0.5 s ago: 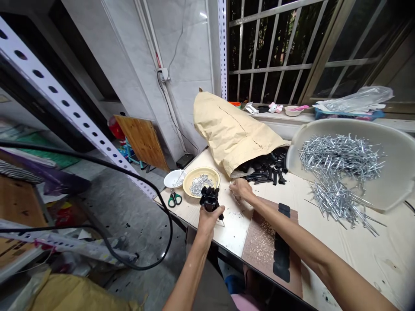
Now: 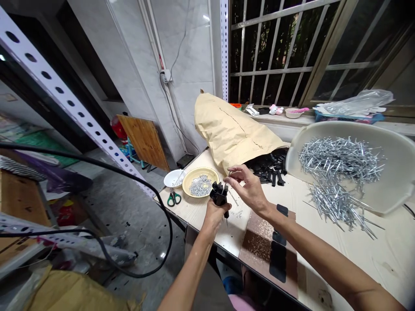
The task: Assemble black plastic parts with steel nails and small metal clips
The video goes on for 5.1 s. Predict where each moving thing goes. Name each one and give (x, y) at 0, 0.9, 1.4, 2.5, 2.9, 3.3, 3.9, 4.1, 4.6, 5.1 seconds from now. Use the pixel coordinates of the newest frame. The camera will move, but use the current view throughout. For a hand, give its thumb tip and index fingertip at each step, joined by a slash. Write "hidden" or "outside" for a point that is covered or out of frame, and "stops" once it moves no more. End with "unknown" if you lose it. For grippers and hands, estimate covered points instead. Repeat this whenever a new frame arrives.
bundle of black plastic parts with nails: (219, 194) (214, 192) (225, 190) (235, 183) (234, 183) (234, 184) (238, 177) (236, 178) (234, 183) (242, 172)
left hand: (230, 206)/(226, 198) (225, 200)/(219, 201) (229, 200)/(225, 189) (245, 191)/(239, 174) (239, 185)/(236, 175) (235, 184)/(230, 173) (242, 188)/(242, 176) (242, 187)/(242, 175) (231, 175)/(239, 174) (256, 184)/(249, 168)
right hand: (228, 179)/(229, 170) (231, 194)/(231, 197) (233, 177)/(232, 176) (237, 178)/(231, 175) (234, 188)/(232, 185) (232, 185)/(229, 184) (237, 175)/(231, 176) (233, 180)/(230, 171) (232, 181)/(230, 174) (257, 164)/(238, 170)

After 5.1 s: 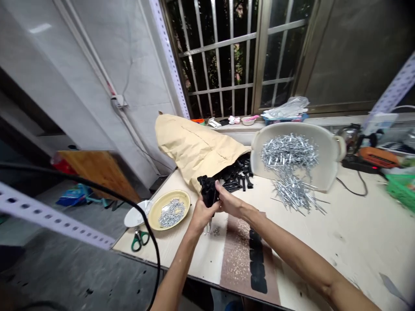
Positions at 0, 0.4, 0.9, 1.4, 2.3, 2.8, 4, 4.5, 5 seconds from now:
bundle of black plastic parts with nails: (208, 191) (260, 193) (265, 193) (261, 195) stops
black forked plastic part with nail: hidden hidden hidden (286, 233) (257, 227) (256, 231) (260, 233) (262, 232) (264, 234)
left hand: (223, 200)/(215, 185) (259, 202)/(262, 186) (260, 196)/(264, 191) (279, 227)/(290, 221) (211, 225)/(212, 225) (222, 224)/(224, 224) (227, 224)/(228, 224) (229, 223)/(229, 223) (232, 223)/(233, 225)
right hand: (220, 180)/(205, 190) (292, 188)/(286, 189) (287, 186)/(283, 188) (262, 211)/(260, 212) (239, 226)/(229, 221) (234, 228)/(228, 225) (236, 227)/(236, 229) (238, 226)/(238, 228) (240, 226)/(242, 230)

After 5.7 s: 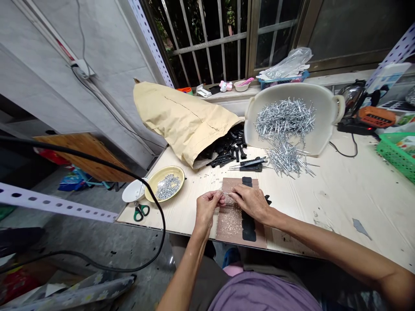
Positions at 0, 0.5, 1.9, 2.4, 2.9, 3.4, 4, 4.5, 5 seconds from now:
black forked plastic part with nail: (254, 199) (255, 198) (260, 196) (265, 198) (265, 202) (263, 199) (262, 199) stops
left hand: (223, 192)/(224, 194) (223, 192)/(224, 195) (226, 187)/(232, 193) (232, 188)/(233, 191) (230, 186)/(232, 187) (228, 186)/(230, 187) (229, 186)/(230, 187) (229, 187)/(229, 191) (225, 188)/(227, 193)
right hand: (231, 195)/(234, 196) (232, 195)/(235, 196) (241, 194)/(238, 193) (243, 192)/(243, 196) (242, 192)/(240, 192) (240, 191)/(240, 193) (239, 192)/(239, 193) (239, 191)/(240, 196) (236, 193)/(236, 196)

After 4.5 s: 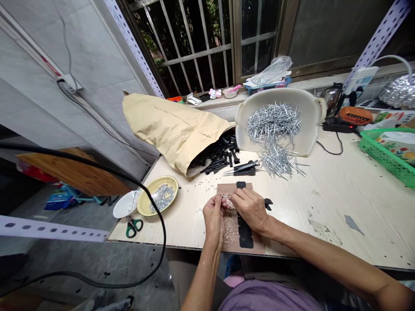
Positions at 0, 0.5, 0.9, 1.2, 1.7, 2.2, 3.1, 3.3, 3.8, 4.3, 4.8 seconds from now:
black forked plastic part with nail: (256, 202) (252, 204) (245, 208) (244, 205) (243, 206) (239, 198) (250, 203) (253, 205) (257, 205) (253, 207) (256, 205)
left hand: (222, 195)/(223, 198) (218, 196)/(221, 200) (212, 202)/(215, 208) (198, 200)/(200, 204) (187, 193)/(190, 194) (209, 191)/(212, 193) (221, 196)/(222, 194) (223, 196)/(223, 196) (225, 198)/(225, 199) stops
right hand: (233, 198)/(234, 203) (230, 200)/(231, 203) (227, 204)/(228, 208) (229, 204)/(229, 206) (231, 203)/(229, 205) (229, 199)/(224, 199) (231, 199)/(231, 199) (232, 198)/(234, 200) stops

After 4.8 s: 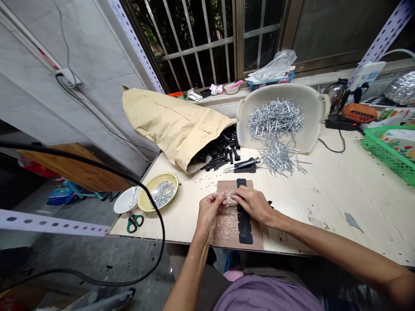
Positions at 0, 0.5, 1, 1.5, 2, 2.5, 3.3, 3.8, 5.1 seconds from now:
black forked plastic part with nail: (256, 201) (275, 185) (274, 180) (275, 186) (278, 198) (286, 195) stops
black forked plastic part with nail: hidden hidden hidden hidden hidden hidden (243, 160) (234, 173) (244, 178)
right hand: (234, 197)/(234, 199) (251, 181)/(252, 183) (255, 193)/(255, 200) (253, 195)/(254, 199) (257, 207)/(258, 209) (242, 169)/(243, 170) (236, 165)/(233, 166) (224, 183)/(219, 181) (228, 185)/(228, 187)

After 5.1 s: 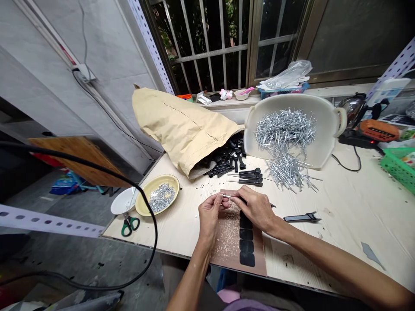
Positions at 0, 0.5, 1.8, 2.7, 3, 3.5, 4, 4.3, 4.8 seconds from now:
black forked plastic part with nail: (259, 203) (254, 202) (295, 213) (300, 218) stops
black forked plastic part with nail: hidden hidden hidden hidden (249, 180) (251, 193) (257, 198) (257, 200) (255, 205)
left hand: (222, 197)/(225, 195) (222, 197)/(225, 194) (229, 206)/(224, 199) (210, 201)/(211, 197) (211, 195)/(213, 194) (214, 191)/(215, 190) (218, 194)/(219, 193) (218, 196)/(220, 194) (222, 197)/(224, 197)
right hand: (233, 198)/(233, 199) (231, 197)/(234, 206) (260, 220)/(263, 225) (246, 184)/(248, 184) (234, 179)/(238, 182) (231, 193)/(225, 190) (231, 197)/(226, 194) (231, 197)/(228, 196) (232, 199)/(237, 204)

